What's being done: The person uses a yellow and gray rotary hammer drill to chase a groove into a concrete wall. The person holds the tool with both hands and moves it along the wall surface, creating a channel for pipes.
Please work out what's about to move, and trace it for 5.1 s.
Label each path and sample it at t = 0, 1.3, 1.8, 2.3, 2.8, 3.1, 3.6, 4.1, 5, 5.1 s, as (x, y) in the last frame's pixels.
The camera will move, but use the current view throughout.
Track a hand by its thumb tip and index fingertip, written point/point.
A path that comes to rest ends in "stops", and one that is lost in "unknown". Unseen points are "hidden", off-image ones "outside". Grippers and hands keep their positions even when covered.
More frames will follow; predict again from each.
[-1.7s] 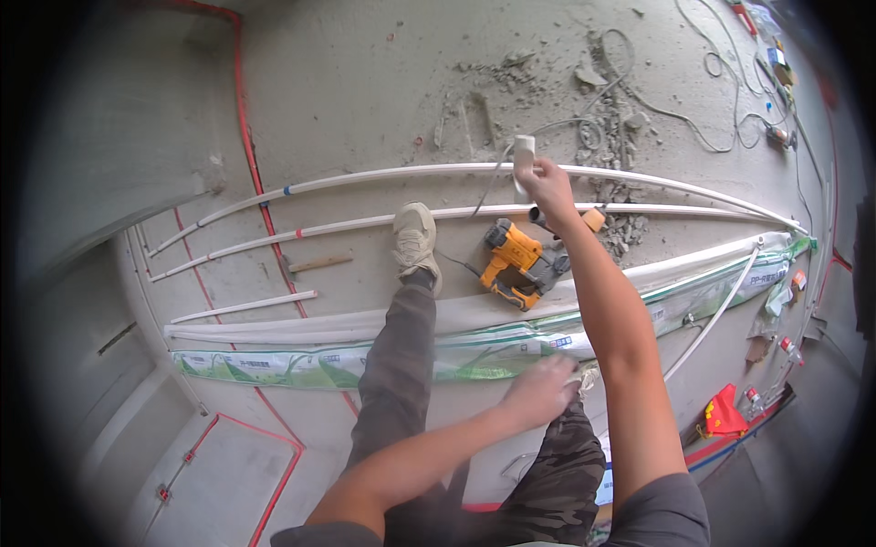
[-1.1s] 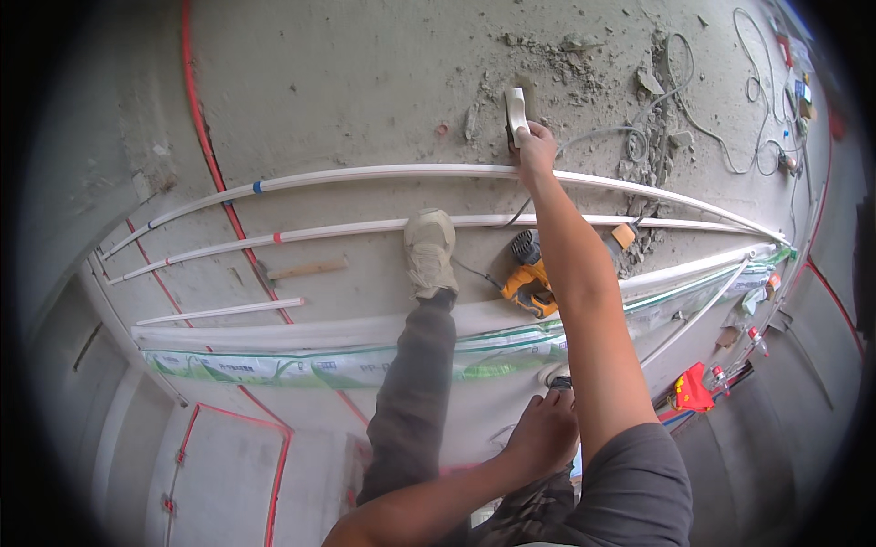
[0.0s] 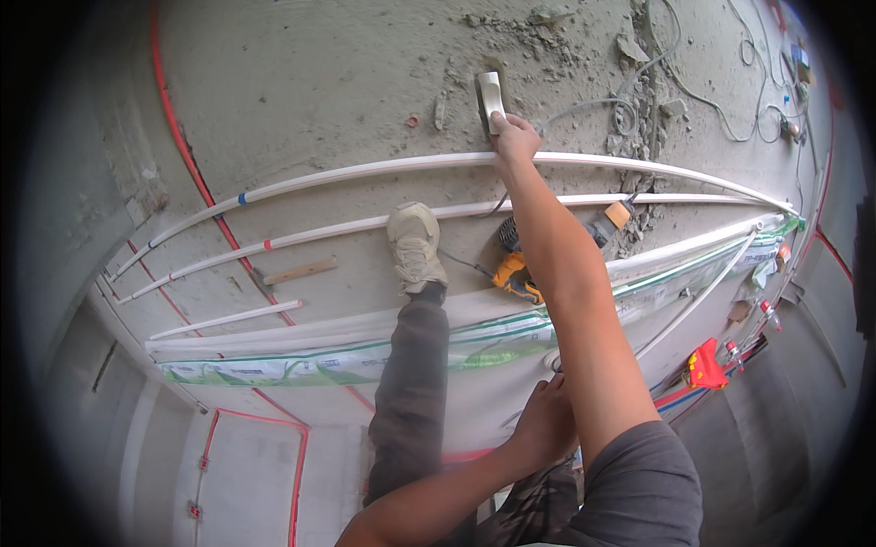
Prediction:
white curved pipe fitting: (491, 100) (491, 99) (493, 100) (483, 103) (488, 101) (486, 102) (489, 101) (555, 137) (595, 472) (595, 465)
left hand: (575, 420)/(581, 406) (592, 413)/(597, 396) (603, 406)/(606, 387) (612, 408)/(612, 387) (610, 403)/(611, 386) (613, 398)/(614, 382) (616, 395)/(613, 381) (570, 413)/(568, 402) (551, 390)/(549, 379) (556, 391)/(555, 380)
right hand: (493, 113)/(499, 115) (494, 124)/(495, 112) (494, 123)/(496, 112) (489, 127)/(494, 114) (491, 127)/(495, 114) (492, 127)/(496, 114) (490, 127)/(495, 113) (573, 175)/(559, 154) (592, 471)/(587, 467) (592, 470)/(586, 466)

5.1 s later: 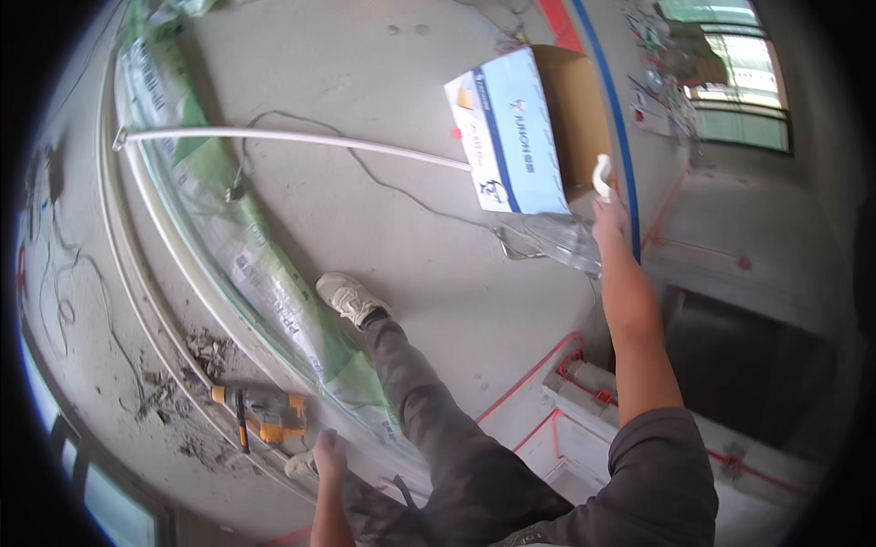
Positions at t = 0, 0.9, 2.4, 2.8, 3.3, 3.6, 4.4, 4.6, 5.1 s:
yellow and gray rotary hammer drill: (268, 413) (268, 413) (269, 409) (248, 494) (253, 522) (252, 510) (257, 507) stops
left hand: (338, 440)/(334, 433) (320, 532)/(318, 526) (243, 488)/(239, 483) (250, 453)/(228, 430) (271, 486)/(268, 481) (263, 474)/(263, 471) stops
right hand: (608, 188)/(602, 193) (329, 427)/(334, 419) (312, 381)/(311, 377) (288, 471)/(281, 460) (295, 521)/(298, 506) (278, 509)/(281, 499) (286, 512)/(283, 502) (283, 510)/(284, 500) (291, 517)/(290, 506)

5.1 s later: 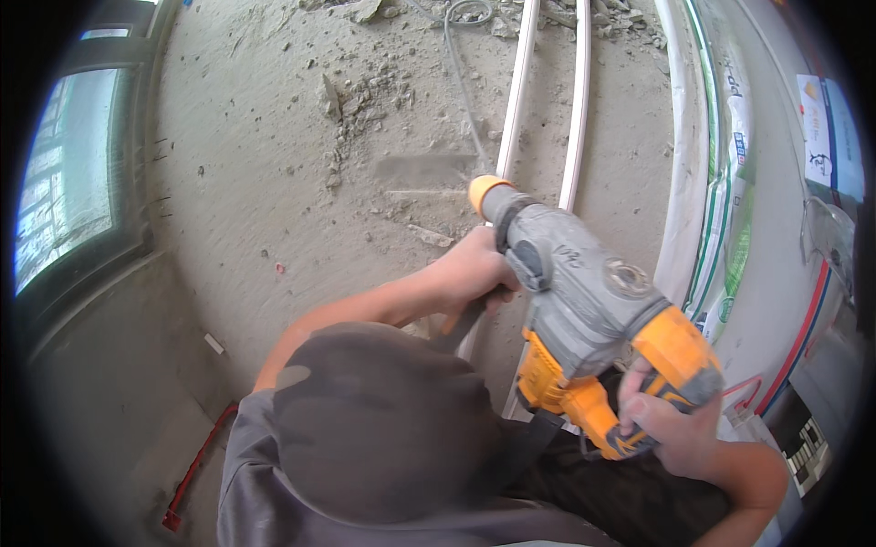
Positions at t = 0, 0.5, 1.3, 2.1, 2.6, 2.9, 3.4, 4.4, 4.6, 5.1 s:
yellow and gray rotary hammer drill: (582, 308) (573, 285) (574, 292) (607, 229) (594, 220) (609, 233) (600, 201) (585, 272) (589, 240) (615, 268)
left hand: (522, 277)/(526, 275) (507, 262)/(510, 257) (508, 272)/(510, 268) (530, 232)/(532, 234) (528, 223)/(528, 229) (534, 237)/(535, 243) (529, 220)/(532, 215) (525, 255)/(526, 251) (517, 237)/(520, 229) (551, 249)/(556, 238)
right hand: (633, 397)/(642, 358) (637, 339)/(642, 318) (658, 329)/(650, 309) (694, 196)/(681, 211) (678, 213)/(669, 212) (697, 213)/(686, 213) (679, 184)/(670, 175) (649, 331)/(649, 313) (659, 272)/(655, 249) (691, 331)/(684, 294)

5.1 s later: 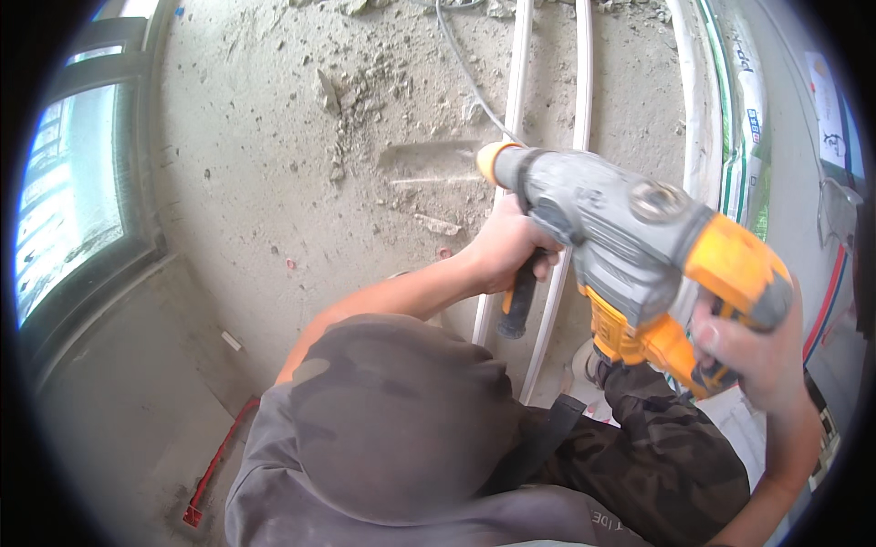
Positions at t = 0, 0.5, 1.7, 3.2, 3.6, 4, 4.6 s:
yellow and gray rotary hammer drill: (623, 253) (634, 239) (614, 236) (623, 258) (519, 287) (494, 314) (506, 313)
left hand: (558, 234)/(563, 222) (556, 229)/(557, 215) (545, 237)/(549, 228) (545, 257)/(547, 247) (496, 250)/(498, 243) (492, 266)/(495, 251) (495, 277)/(499, 249)
right hand: (703, 324)/(697, 282) (711, 276)/(710, 247) (698, 272)/(690, 239) (699, 295)/(696, 270) (553, 432)/(572, 366) (473, 471)/(491, 437) (512, 470)/(522, 421)

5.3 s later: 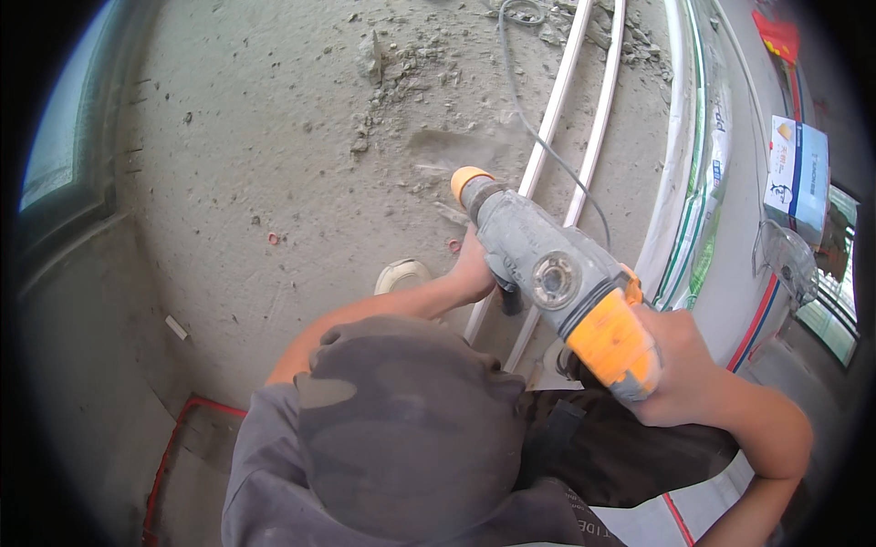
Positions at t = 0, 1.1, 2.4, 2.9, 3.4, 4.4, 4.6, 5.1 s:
yellow and gray rotary hammer drill: (550, 271) (618, 176) (646, 185) (662, 224) (629, 211) (624, 215) stops
left hand: (517, 240)/(517, 223) (554, 199)/(554, 191) (575, 212)/(569, 213) (587, 241)/(586, 234) (556, 228)/(553, 224) (554, 226)/(555, 226) (552, 222)/(552, 225) (555, 217)/(552, 217)
right hand: (606, 379)/(605, 336) (689, 209)/(679, 178) (718, 141)/(703, 144) (735, 234)/(723, 227) (700, 201)/(691, 207) (690, 204)/(679, 206) (683, 205)/(672, 205) (680, 205)/(668, 201)

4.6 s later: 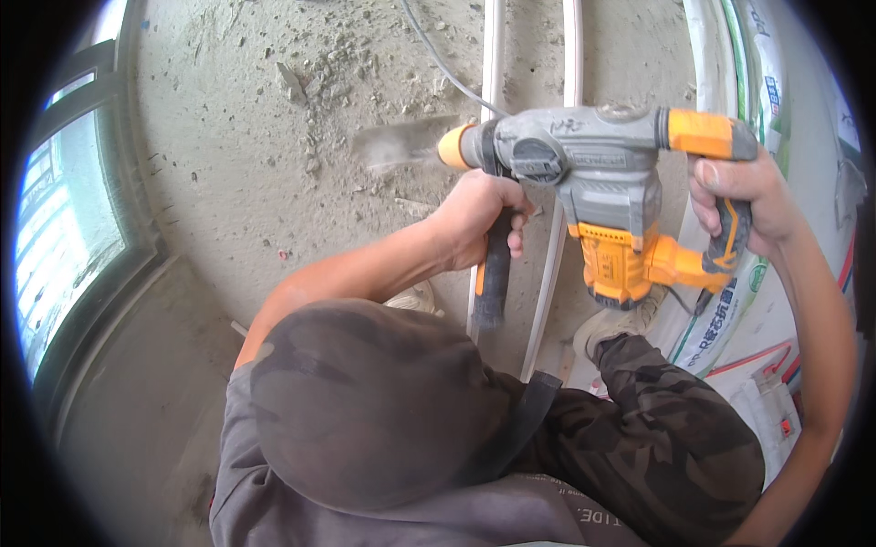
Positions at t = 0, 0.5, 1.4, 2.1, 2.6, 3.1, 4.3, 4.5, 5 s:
yellow and gray rotary hammer drill: (609, 185) (614, 180) (431, 194) (560, 297) (513, 322) (540, 324) (573, 290) (584, 280) (564, 265)
left hand: (521, 204)/(524, 207) (528, 195)/(527, 194) (447, 217)/(442, 211) (524, 238)/(535, 239) (481, 262)/(491, 259) (491, 266)/(487, 266) (508, 250)/(511, 250) (511, 255)/(518, 242) (490, 243)/(492, 241)
right hand: (699, 165)/(688, 163) (698, 165)/(683, 156) (249, 340)/(326, 190) (533, 477)/(611, 385) (478, 456)/(524, 409) (547, 435)/(568, 402) (617, 396)/(628, 358) (640, 379)/(648, 347) (629, 331)/(630, 303)

